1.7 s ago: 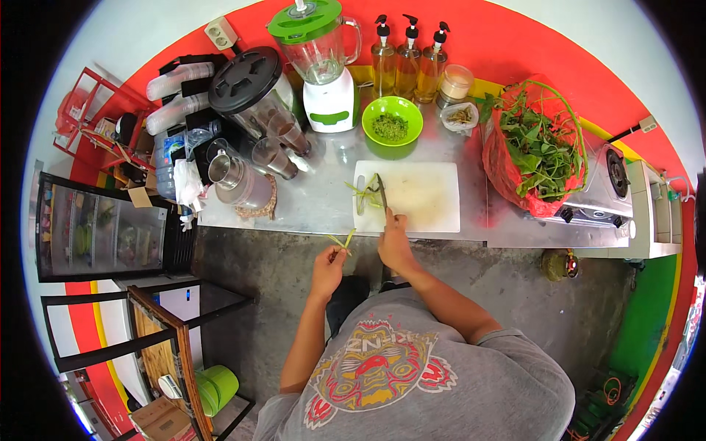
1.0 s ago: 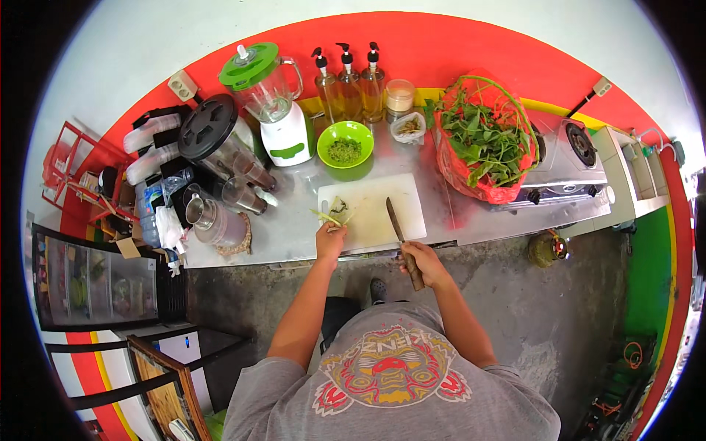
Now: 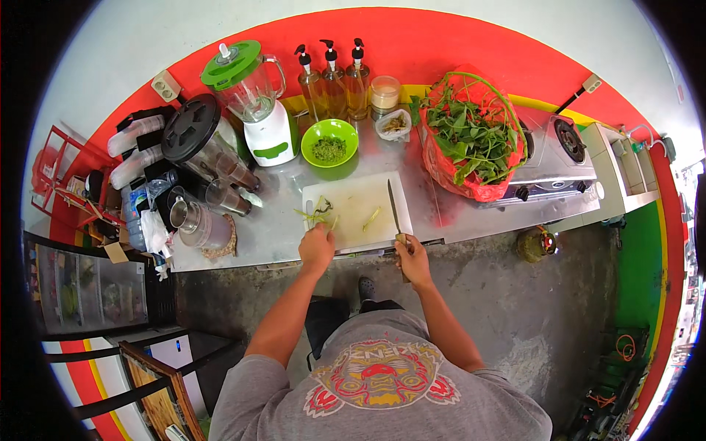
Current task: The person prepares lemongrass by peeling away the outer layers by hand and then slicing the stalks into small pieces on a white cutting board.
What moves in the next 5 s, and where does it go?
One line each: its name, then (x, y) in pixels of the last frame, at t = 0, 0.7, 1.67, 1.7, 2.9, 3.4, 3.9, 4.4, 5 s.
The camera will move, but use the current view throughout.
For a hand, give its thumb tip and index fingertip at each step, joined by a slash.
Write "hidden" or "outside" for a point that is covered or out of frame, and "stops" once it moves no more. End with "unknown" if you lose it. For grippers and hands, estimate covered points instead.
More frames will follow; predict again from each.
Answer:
kitchen knife with wooden handle: (398, 228) (392, 230) (396, 242) (396, 242) (389, 234) (388, 231) stops
left hand: (333, 233)/(326, 227) (375, 212)/(377, 209) (379, 224)/(384, 222) (379, 225)/(384, 223) (372, 233)/(379, 225) (372, 233)/(379, 226) (371, 233)/(379, 225) stops
right hand: (395, 244)/(398, 238) (394, 255)/(403, 243) (400, 271)/(412, 264) (399, 269)/(411, 263) (389, 256)/(401, 260) (388, 252)/(401, 255) (386, 256)/(400, 260) stops

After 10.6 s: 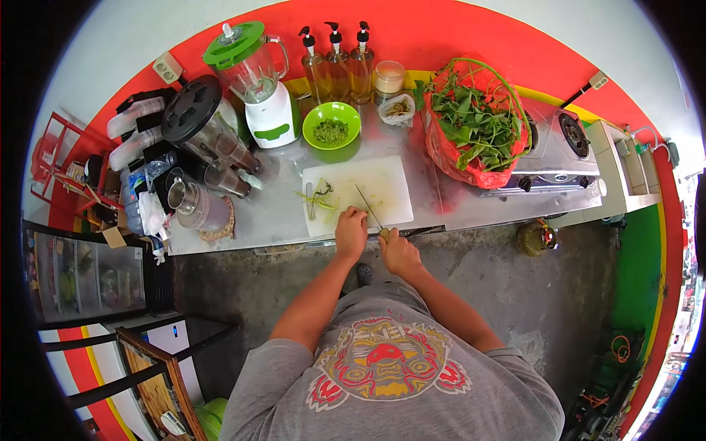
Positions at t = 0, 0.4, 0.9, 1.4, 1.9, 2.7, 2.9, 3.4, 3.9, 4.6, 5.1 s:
kitchen knife with wooden handle: (374, 216) (376, 218) (373, 215) (374, 220) (371, 219) (366, 212) (367, 211) (367, 217) (362, 213) (359, 213) (357, 208)
right hand: (380, 240)/(394, 240) (381, 241)/(396, 239) (377, 238)/(391, 239) (377, 243)/(391, 243) (373, 242)/(387, 242) (367, 234)/(383, 236) (367, 234)/(383, 235) (368, 240)/(384, 241) (363, 237)/(379, 238) stops

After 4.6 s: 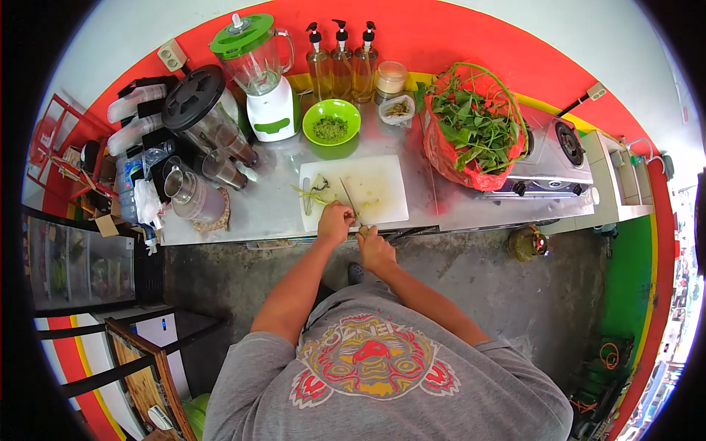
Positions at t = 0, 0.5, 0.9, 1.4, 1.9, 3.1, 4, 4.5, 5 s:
kitchen knife with wooden handle: (354, 211) (352, 205) (351, 206) (352, 209) (352, 214) (397, 210) (413, 211) (407, 209) (368, 207)
lemongrass stalk: (367, 204) (367, 204) (367, 203) (369, 204) (367, 204) (384, 189) stops
lemongrass stalk: (327, 206) (327, 206) (327, 206) (327, 206) (327, 206) (327, 206) (325, 221) (324, 221) (344, 211)
left hand: (350, 221)/(350, 217) (350, 219)/(350, 216) (350, 218)/(349, 216) (349, 219)/(349, 218) (350, 220)/(349, 219) (320, 227)/(321, 217) (331, 229)/(328, 228) stops
right hand: (356, 235)/(372, 236) (355, 231)/(371, 232) (354, 231)/(370, 232) (355, 234)/(371, 235) (356, 240)/(371, 240) (399, 233)/(409, 235) (411, 232)/(419, 240) (407, 230)/(417, 233) (375, 226)/(383, 232)

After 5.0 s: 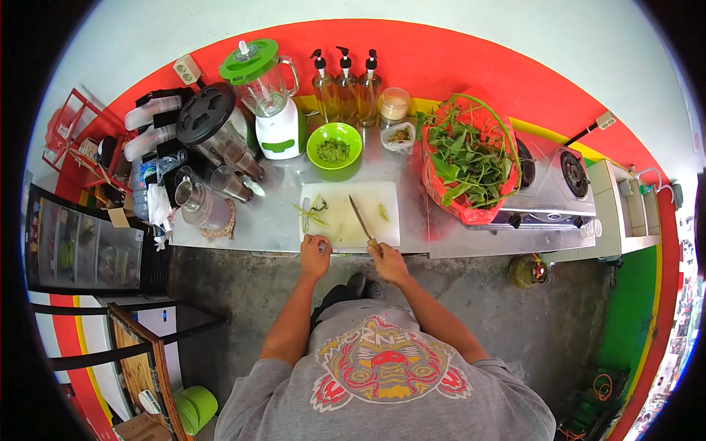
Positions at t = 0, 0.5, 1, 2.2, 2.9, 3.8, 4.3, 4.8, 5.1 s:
kitchen knife with wooden handle: (365, 229) (385, 230) (379, 232) (373, 230) (371, 234) (370, 227) (368, 223) (368, 222) (366, 231)
lemongrass stalk: (340, 232) (340, 232) (355, 226) (362, 226) stops
left hand: (329, 247)/(326, 244) (329, 248)/(327, 245) (345, 235)/(345, 232) (363, 233)/(365, 227) (357, 236)/(365, 228) (357, 233)/(362, 228) (356, 232)/(361, 227) stops
right hand: (370, 249)/(378, 254) (387, 247)/(389, 259) (380, 253)/(387, 262) (373, 252)/(385, 254) (368, 258)/(383, 259) (369, 253)/(383, 253) (366, 249)/(382, 249) (366, 248)/(381, 248) (365, 257)/(379, 256)

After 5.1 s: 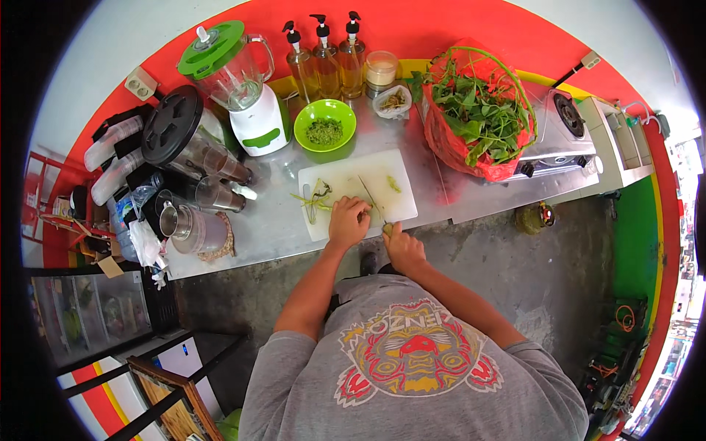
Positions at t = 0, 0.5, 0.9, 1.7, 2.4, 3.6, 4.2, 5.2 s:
kitchen knife with wooden handle: (377, 209) (374, 205) (372, 202) (370, 201) (369, 207) (367, 209) (369, 215) (368, 222)
left hand: (366, 215)/(368, 211) (365, 216)/(367, 214) (365, 217)/(367, 214) (365, 218)/(366, 215) (365, 218)/(366, 214) (358, 230)/(364, 217) (359, 230)/(361, 222) (356, 230)/(358, 222)

